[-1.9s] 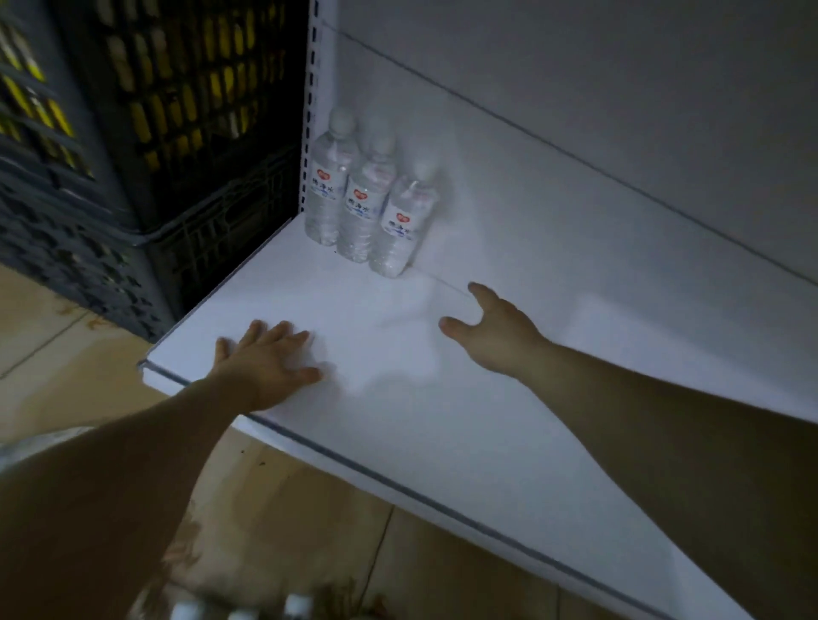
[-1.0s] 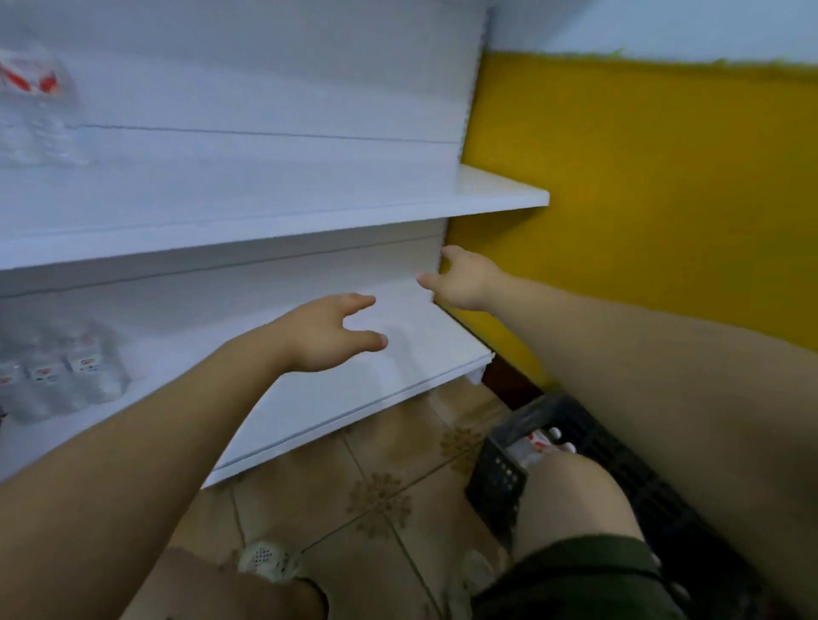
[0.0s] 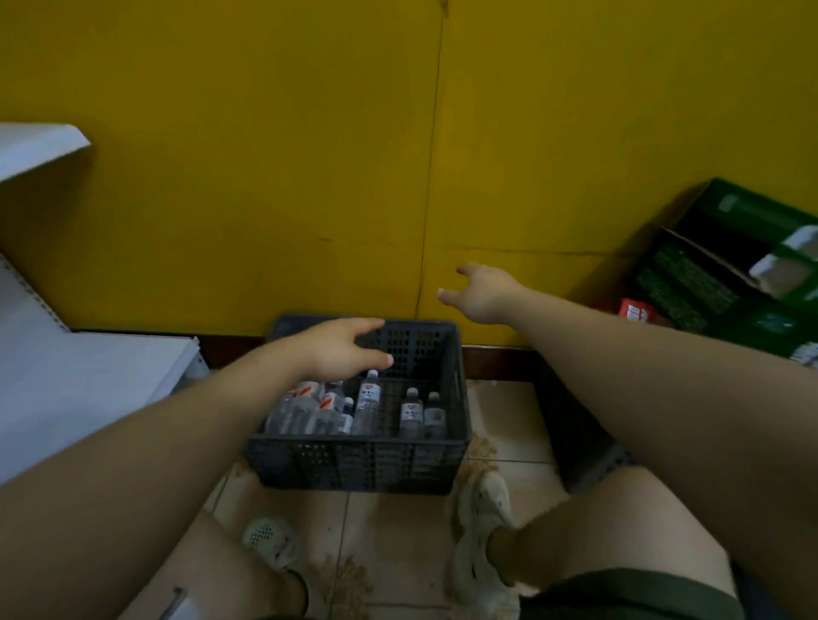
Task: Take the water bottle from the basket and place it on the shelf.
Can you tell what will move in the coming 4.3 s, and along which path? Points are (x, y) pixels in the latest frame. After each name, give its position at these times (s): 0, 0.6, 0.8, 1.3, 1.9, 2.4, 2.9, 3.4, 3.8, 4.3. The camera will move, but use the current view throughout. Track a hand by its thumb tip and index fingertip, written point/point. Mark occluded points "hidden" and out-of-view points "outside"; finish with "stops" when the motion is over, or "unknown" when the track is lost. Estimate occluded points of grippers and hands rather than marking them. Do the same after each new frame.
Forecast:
clear water bottle with heart logo label: (367, 404) (367, 404) (367, 404) (371, 400) (385, 305) (134, 170) outside hidden hidden hidden
left hand: (396, 354)/(384, 315) (380, 394)/(365, 382) (375, 400)/(364, 390) (369, 410)/(362, 404) (376, 345)/(368, 318) (168, 278)/(138, 197) outside unknown
right hand: (435, 288)/(462, 262) (406, 360)/(417, 351) (393, 373)/(400, 378) (362, 392)/(383, 386) (399, 269)/(384, 275) (61, 42)/(121, 66) unknown

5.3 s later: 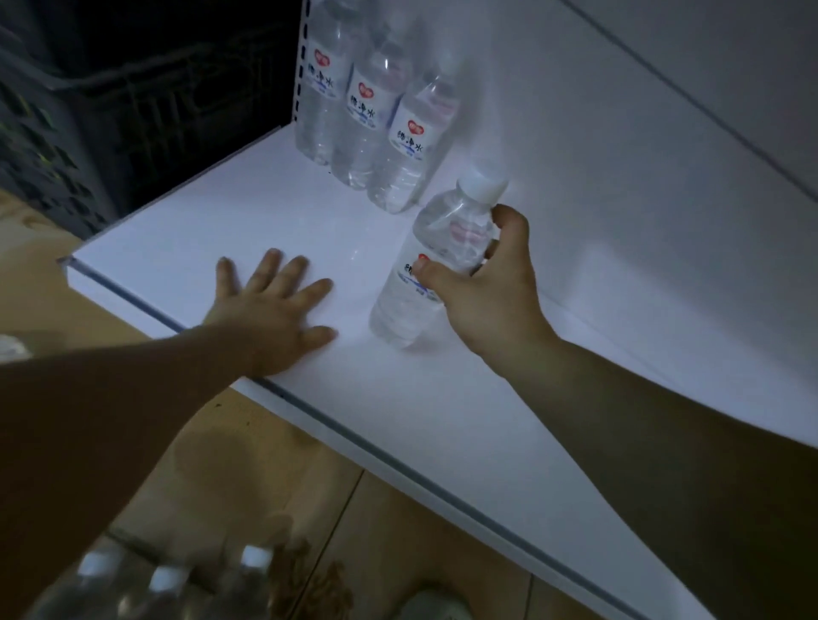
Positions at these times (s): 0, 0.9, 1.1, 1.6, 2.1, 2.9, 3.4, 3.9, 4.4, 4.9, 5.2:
clear water bottle with heart logo label: (432, 262) (454, 172) (456, 166) stops
left hand: (335, 325)/(330, 271) (332, 314)/(327, 264) (331, 314)/(326, 262) (334, 321)/(330, 268) (403, 425)/(396, 333) unknown
right hand: (416, 262)/(469, 210) (442, 162)/(503, 128) (451, 159)/(509, 125) (452, 199)/(510, 165) (551, 316)/(598, 282) unknown

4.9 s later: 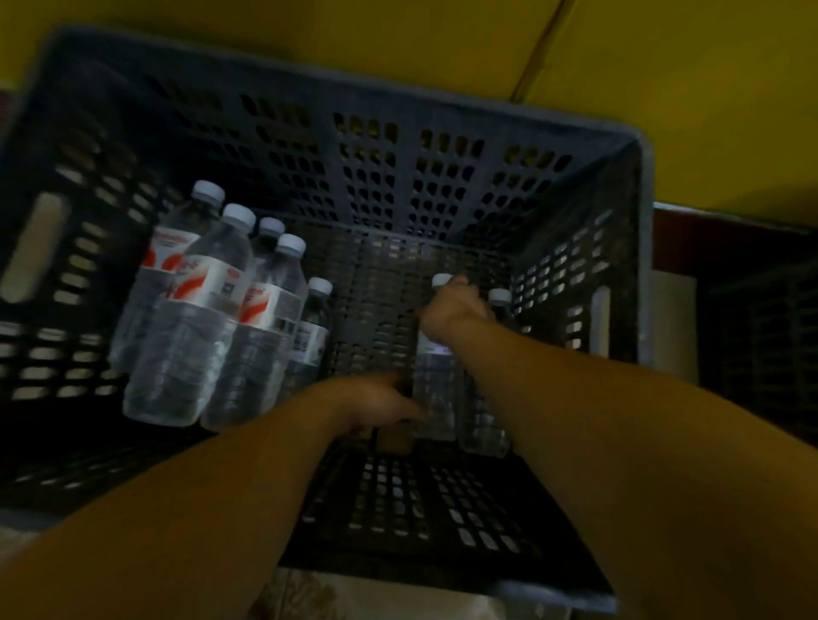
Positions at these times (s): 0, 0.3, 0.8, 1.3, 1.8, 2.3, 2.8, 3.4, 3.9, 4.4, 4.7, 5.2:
left hand: (439, 418)/(437, 385) (439, 427)/(440, 381) outside/(616, 421) unknown
right hand: (422, 309)/(462, 280) (426, 307)/(463, 261) unknown

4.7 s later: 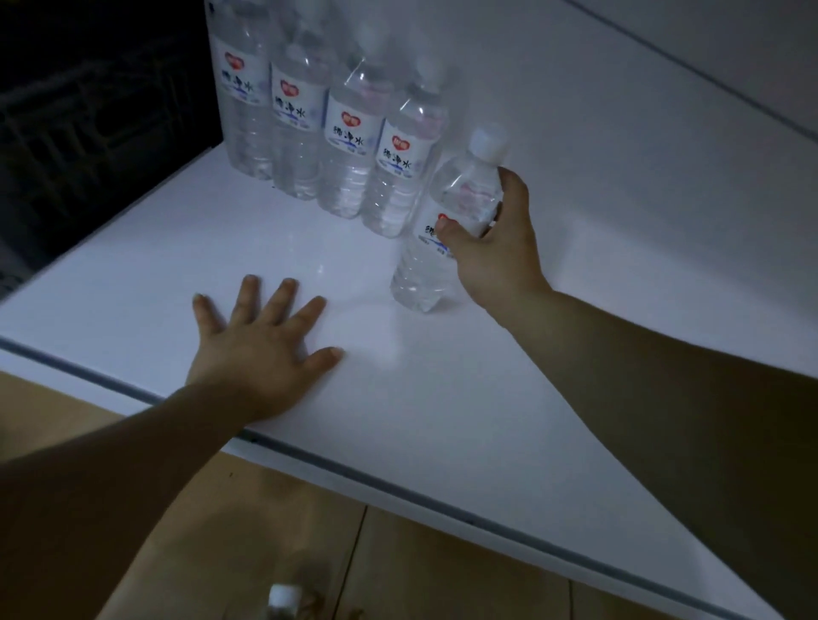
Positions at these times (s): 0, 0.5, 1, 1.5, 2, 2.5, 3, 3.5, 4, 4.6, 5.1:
clear water bottle with heart logo label: (449, 224) (442, 181) (448, 170) (497, 166) stops
left hand: (337, 343)/(320, 286) (336, 340)/(315, 283) (335, 341)/(314, 283) (345, 363)/(322, 305) unknown
right hand: (436, 221)/(477, 174) (434, 177)/(479, 139) (443, 169)/(499, 119) (530, 280)/(579, 237) unknown

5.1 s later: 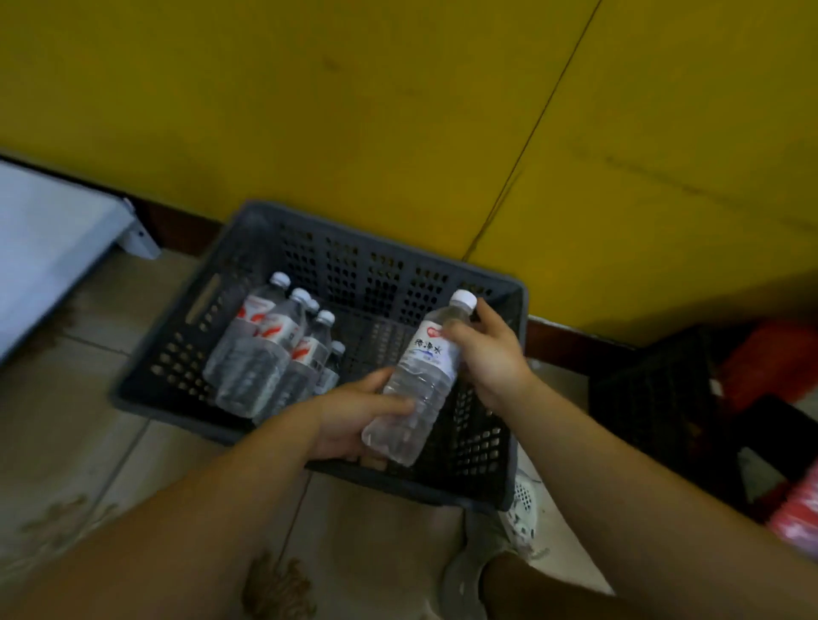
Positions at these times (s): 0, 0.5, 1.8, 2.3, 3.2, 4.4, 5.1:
clear water bottle with heart logo label: (421, 380) hidden hidden hidden hidden outside outside

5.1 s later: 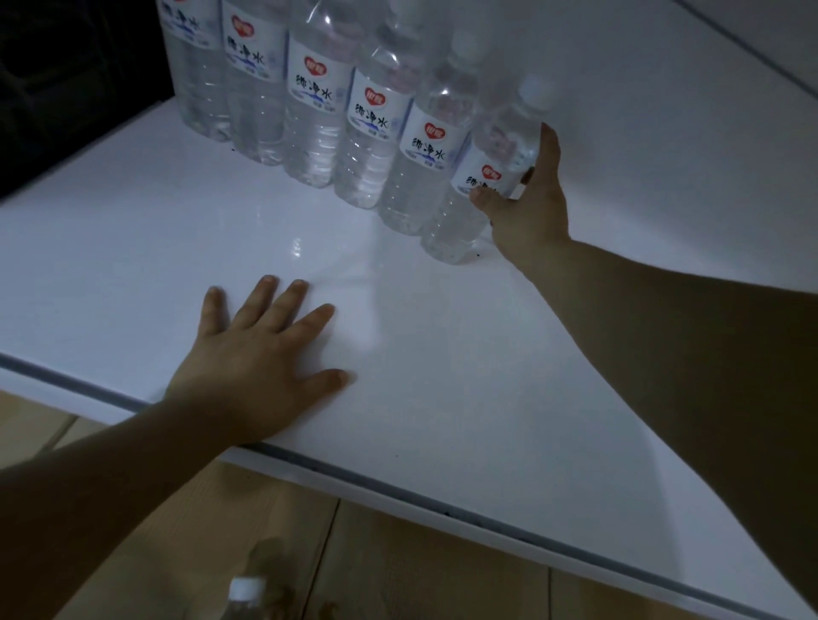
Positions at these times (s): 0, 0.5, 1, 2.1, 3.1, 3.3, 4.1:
right hand: (470, 191)/(534, 129) (479, 178)/(544, 120) (467, 192)/(532, 146) unknown

